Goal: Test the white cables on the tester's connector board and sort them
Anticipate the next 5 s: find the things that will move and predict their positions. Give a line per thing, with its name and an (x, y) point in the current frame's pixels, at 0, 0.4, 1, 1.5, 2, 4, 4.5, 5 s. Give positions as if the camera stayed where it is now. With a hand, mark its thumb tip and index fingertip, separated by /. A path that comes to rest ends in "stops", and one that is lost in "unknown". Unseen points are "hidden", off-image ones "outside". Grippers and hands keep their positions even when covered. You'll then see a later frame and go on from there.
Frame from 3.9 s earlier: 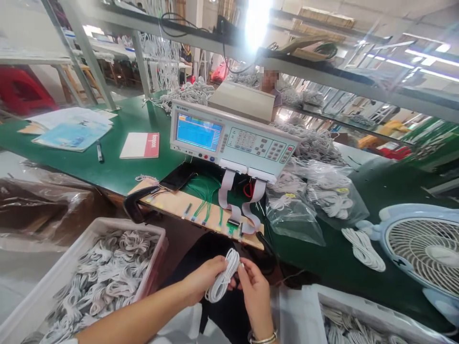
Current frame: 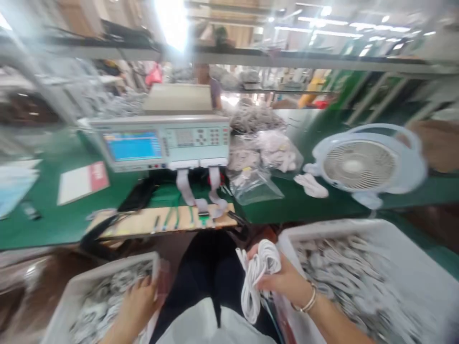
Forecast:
coiled white cable: (250, 287) (200, 269) (204, 267) (208, 259) (216, 252) (208, 232) (206, 272) hidden
coiled white cable: (270, 263) (222, 268) (226, 250) hidden hidden hidden (221, 269) (204, 249)
left hand: (174, 289)/(173, 280) (200, 261)/(206, 251) (202, 242)/(210, 239) (204, 233)/(211, 239) (205, 233)/(205, 239) (201, 219)/(211, 226) (203, 239)/(210, 237) (185, 268)/(188, 277)
right hand: (255, 283)/(255, 260) (216, 253)/(216, 243) (216, 243)/(215, 239) (217, 235)/(216, 232) (213, 227)/(210, 228) unknown

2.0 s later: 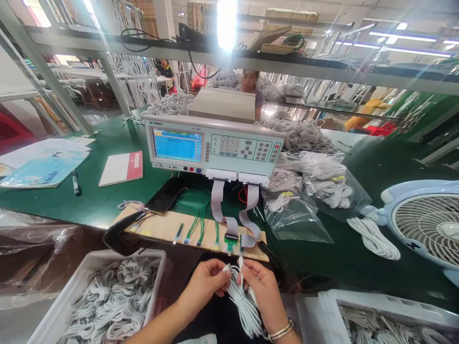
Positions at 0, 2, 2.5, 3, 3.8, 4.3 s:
coiled white cable: (243, 302) (234, 268) (226, 324) hidden hidden hidden
coiled white cable: hidden hidden (246, 329) (228, 290) (241, 313) (241, 293)
left hand: (232, 269)/(229, 275) (228, 247)/(238, 260) (228, 276)/(235, 274) (199, 303)/(199, 314) (238, 300)/(237, 301) (237, 278)/(232, 279)

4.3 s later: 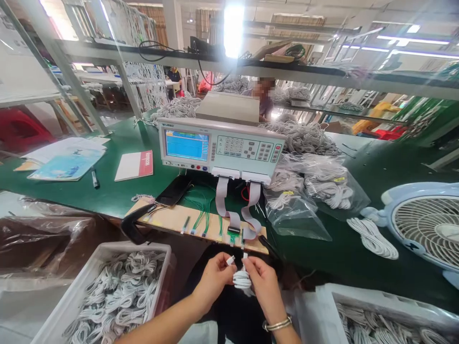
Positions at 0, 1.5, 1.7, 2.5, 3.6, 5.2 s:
coiled white cable: hidden hidden hidden outside (230, 288) (238, 272)
coiled white cable: hidden hidden hidden outside (250, 296) (256, 290)

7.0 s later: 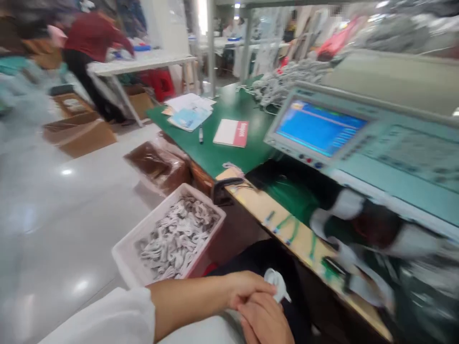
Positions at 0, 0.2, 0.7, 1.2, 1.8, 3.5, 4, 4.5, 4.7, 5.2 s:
coiled white cable: (276, 286) (282, 309) outside outside (332, 338) hidden hidden hidden hidden hidden
left hand: (277, 290)/(275, 299) (299, 305)/(298, 304) outside (344, 335)/(327, 329) (336, 310)/(318, 307) unknown

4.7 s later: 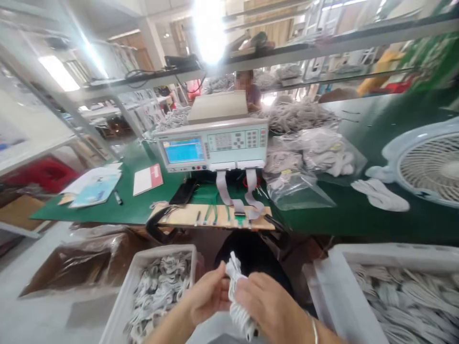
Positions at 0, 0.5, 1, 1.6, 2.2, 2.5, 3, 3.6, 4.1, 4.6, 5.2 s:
coiled white cable: (236, 285) (242, 263) (252, 255) (248, 251) (245, 250) (245, 248) (242, 253) hidden hidden hidden hidden
coiled white cable: (246, 322) (260, 269) (268, 265) (263, 255) (262, 260) (260, 256) (254, 258) (236, 266) (239, 261) (240, 272) (236, 262)
left hand: (223, 265)/(233, 278) (250, 261)/(243, 243) (245, 251)/(252, 244) (238, 233)/(239, 239) (239, 229)/(239, 236) (236, 221)/(245, 231) (237, 225)/(248, 232) (240, 284)/(239, 260) (248, 259)/(248, 249) (248, 270)/(253, 262) (243, 264)/(249, 252)
right hand: (247, 312)/(232, 306) (252, 253)/(252, 249) (251, 237)/(250, 240) (249, 231)/(247, 230) (250, 236)/(247, 233) (248, 230)/(244, 234) (244, 236)/(242, 242) (238, 237)/(232, 243) (248, 246)/(247, 246) (247, 260)/(241, 253) (243, 252)/(238, 248)

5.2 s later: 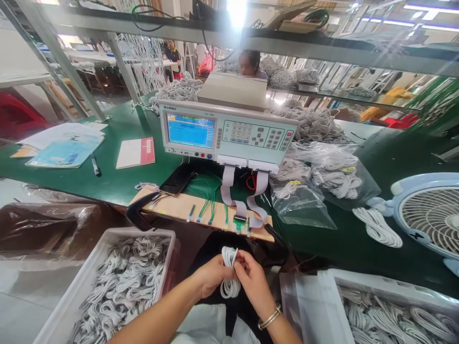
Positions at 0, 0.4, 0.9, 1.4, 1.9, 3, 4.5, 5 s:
coiled white cable: (229, 272) (234, 276) (234, 272) (247, 269) (250, 263) (248, 257) hidden hidden
left hand: (239, 279)/(245, 264) (241, 286)/(247, 270) (244, 281)/(246, 259) (245, 255)/(244, 252) (243, 245)/(240, 250) (241, 241)/(239, 247) unknown
right hand: (239, 262)/(233, 256) (240, 262)/(238, 265) (241, 262)/(240, 260) (247, 256)/(247, 250) (250, 245)/(245, 240) (253, 251)/(249, 245) outside outside

